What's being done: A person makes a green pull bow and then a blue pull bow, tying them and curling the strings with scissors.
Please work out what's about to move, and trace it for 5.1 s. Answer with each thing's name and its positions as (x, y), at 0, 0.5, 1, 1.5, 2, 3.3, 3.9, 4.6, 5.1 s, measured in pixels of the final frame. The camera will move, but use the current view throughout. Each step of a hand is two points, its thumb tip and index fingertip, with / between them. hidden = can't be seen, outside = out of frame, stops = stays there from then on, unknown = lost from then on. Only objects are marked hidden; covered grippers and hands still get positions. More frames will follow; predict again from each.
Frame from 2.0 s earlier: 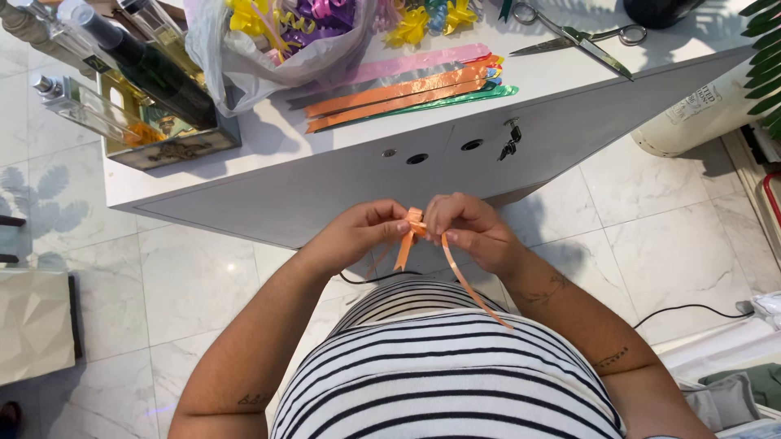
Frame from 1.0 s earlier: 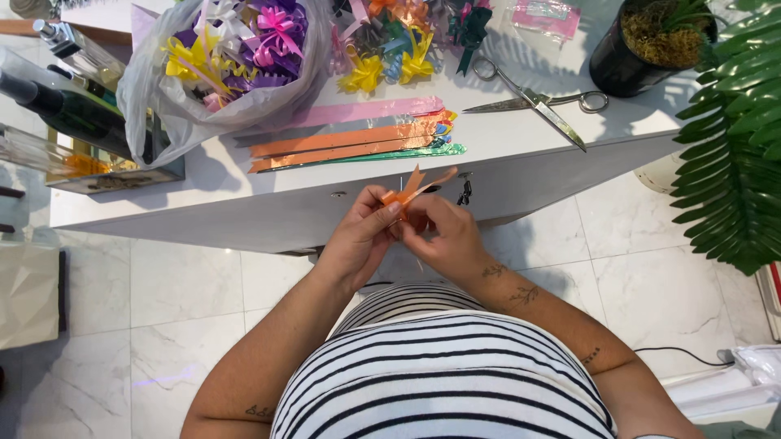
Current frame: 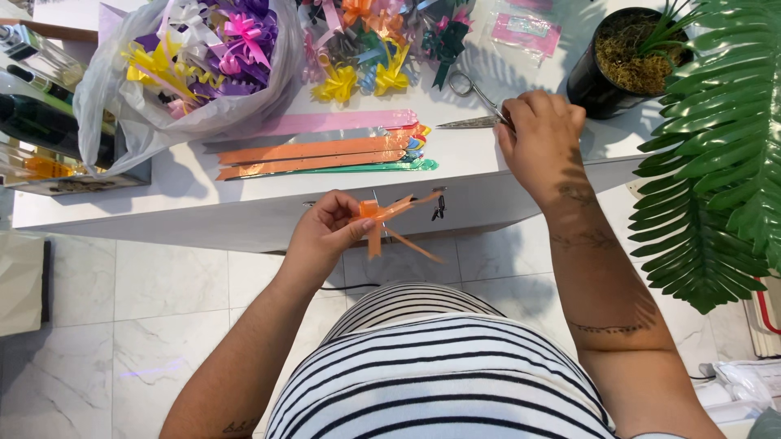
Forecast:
orange pull bow: (372, 215) (345, 222) (337, 220) (341, 235) (347, 245) (353, 251) (330, 240) (234, 252) (187, 255)
metal scissors: (505, 119) (502, 143) (414, 244) (389, 247) (374, 252) (373, 256) (355, 241) (404, 261) (466, 247)
left hand: (374, 221)/(361, 210) (352, 226)/(344, 209) (340, 227)/(328, 216) (346, 241)/(328, 228) (355, 257)/(342, 235) (349, 255)/(352, 259) (323, 242)/(319, 254) (232, 257)/(228, 264) (174, 254)/(185, 249)
right hand: (499, 126)/(508, 109) (499, 153)/(512, 144) (410, 248)/(403, 242) (381, 249)/(378, 238) (356, 245)/(367, 251) (355, 246)/(370, 258) (365, 230)/(358, 250) (423, 222)/(401, 249) (502, 211)/(467, 228)

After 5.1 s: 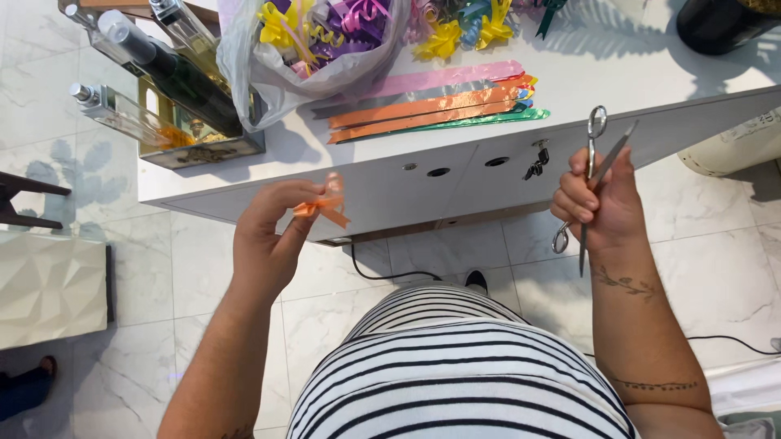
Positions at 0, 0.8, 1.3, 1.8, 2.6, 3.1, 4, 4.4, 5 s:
orange pull bow: (320, 207) (441, 103) outside outside outside outside hidden hidden hidden
metal scissors: (589, 188) (588, 153) (598, 70) (590, 70) (603, 57) stops
orange pull bow ribbon: hidden hidden hidden hidden (434, 119) (435, 94) (364, 187) (374, 219) (388, 243)
left hand: (310, 206)/(319, 201) (431, 106)/(447, 106) outside outside (419, 145)/(423, 117) (402, 127)/(410, 110) (325, 175)/(345, 166) (376, 222)/(377, 223) (386, 244)/(390, 239)
right hand: (628, 148)/(580, 173) (582, 125)/(564, 125) (574, 63)/(566, 57) (568, 62)/(565, 46) (491, 112)/(491, 101) (517, 82)/(506, 77) (442, 227)/(437, 225) (417, 221)/(412, 211) (389, 237)/(385, 237)

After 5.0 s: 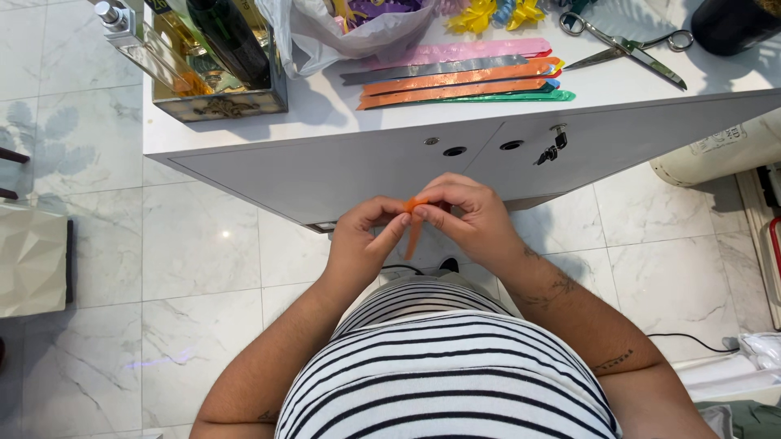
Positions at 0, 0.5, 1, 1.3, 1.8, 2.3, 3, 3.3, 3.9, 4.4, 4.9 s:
orange pull bow ribbon: (412, 215) (410, 211) (413, 208) (409, 207) (419, 209) (421, 212) (423, 210) (424, 210) (436, 228) (439, 222) (430, 211)
left hand: (409, 217)/(412, 212) (396, 200)/(402, 205) (413, 209)/(408, 204) (408, 211)/(405, 206) (416, 220)/(412, 206) (417, 225)/(406, 191) (421, 209)/(418, 203) (422, 206)/(423, 198) (434, 211)/(435, 205) (431, 215)/(438, 205) (433, 218)/(436, 211)
right hand: (416, 208)/(411, 207) (428, 229)/(425, 225) (417, 228)/(421, 225) (418, 226)/(417, 219) (421, 226)/(418, 211) (428, 214)/(423, 213) (428, 205)/(423, 204) (425, 202)/(418, 199) (430, 199)/(423, 198) (425, 188)/(419, 186) (419, 173)/(414, 175)

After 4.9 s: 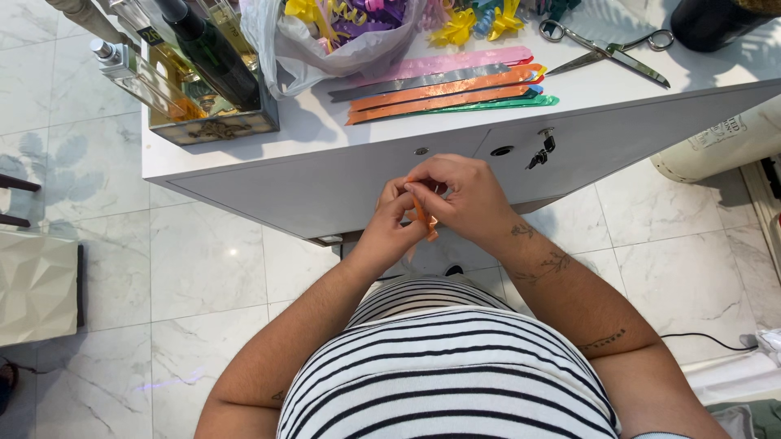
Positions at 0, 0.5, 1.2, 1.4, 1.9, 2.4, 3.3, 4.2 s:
orange pull bow ribbon: (423, 221) (431, 237) (421, 250) (418, 253) (428, 258) (434, 260) (437, 244) (539, 220)
left hand: (427, 227)/(430, 220) (429, 238)/(432, 231) (420, 243)/(417, 244) (419, 244)/(422, 245) (425, 253)/(425, 253) (436, 257)/(428, 259) (442, 256)/(440, 248) (536, 226)/(529, 222)
right hand: (410, 183)/(405, 186) (417, 166)/(414, 170) (452, 108)/(457, 115) (461, 102)/(467, 110) (506, 84)/(513, 91) (574, 97)/(579, 102) (443, 245)/(443, 239) (547, 207)/(552, 207)

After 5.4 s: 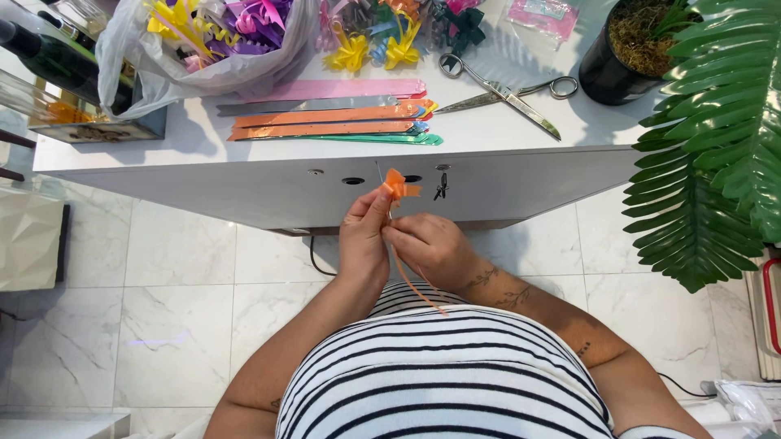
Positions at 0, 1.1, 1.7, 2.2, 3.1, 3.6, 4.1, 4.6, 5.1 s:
orange pull bow ribbon: (394, 188) (383, 206) (375, 219) (372, 231) (374, 256) (369, 255) (374, 272) (367, 239) (352, 232)
left hand: (388, 189)/(387, 189) (383, 208)/(382, 202) (373, 214)/(370, 211) (370, 225)/(369, 222) (361, 243)/(368, 231) (369, 243)/(370, 229) (378, 264)/(382, 242) (370, 232)/(370, 208) (314, 208)/(306, 189)
right hand: (389, 237)/(381, 231) (353, 239)/(349, 240) (375, 204)/(374, 200) (366, 213)/(363, 207) (369, 244)/(367, 234) (364, 240)/(369, 238) (371, 254)/(371, 254) (375, 240)/(375, 239) (367, 231)/(367, 237)

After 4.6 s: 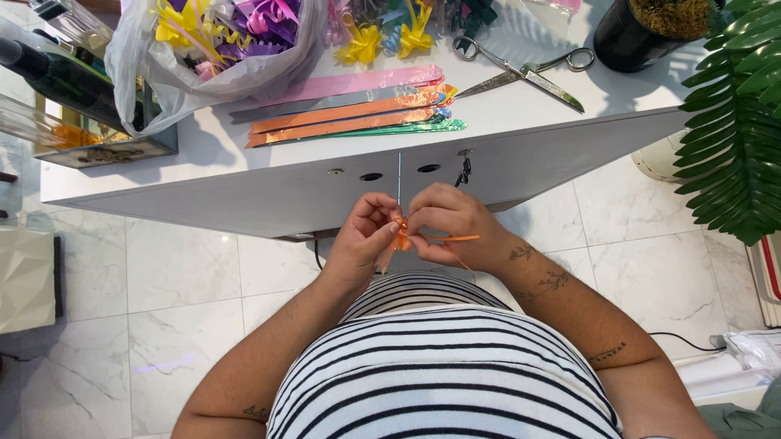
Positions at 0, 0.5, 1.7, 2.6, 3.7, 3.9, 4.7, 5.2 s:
orange pull bow ribbon: (399, 234) (383, 229) (360, 246) (348, 213) (348, 231) (350, 218) stops
left hand: (400, 226)/(395, 203) (340, 209)/(329, 191) (355, 247)/(354, 244) (345, 244)/(348, 238) (341, 234)/(349, 226) (346, 222)/(351, 213) (354, 235)/(335, 206) (342, 232)/(342, 226)
right hand: (408, 233)/(410, 233) (398, 226)/(401, 232) (366, 244)/(367, 242) (353, 233)/(341, 231) (346, 245)/(345, 249) (359, 236)/(347, 232) stops

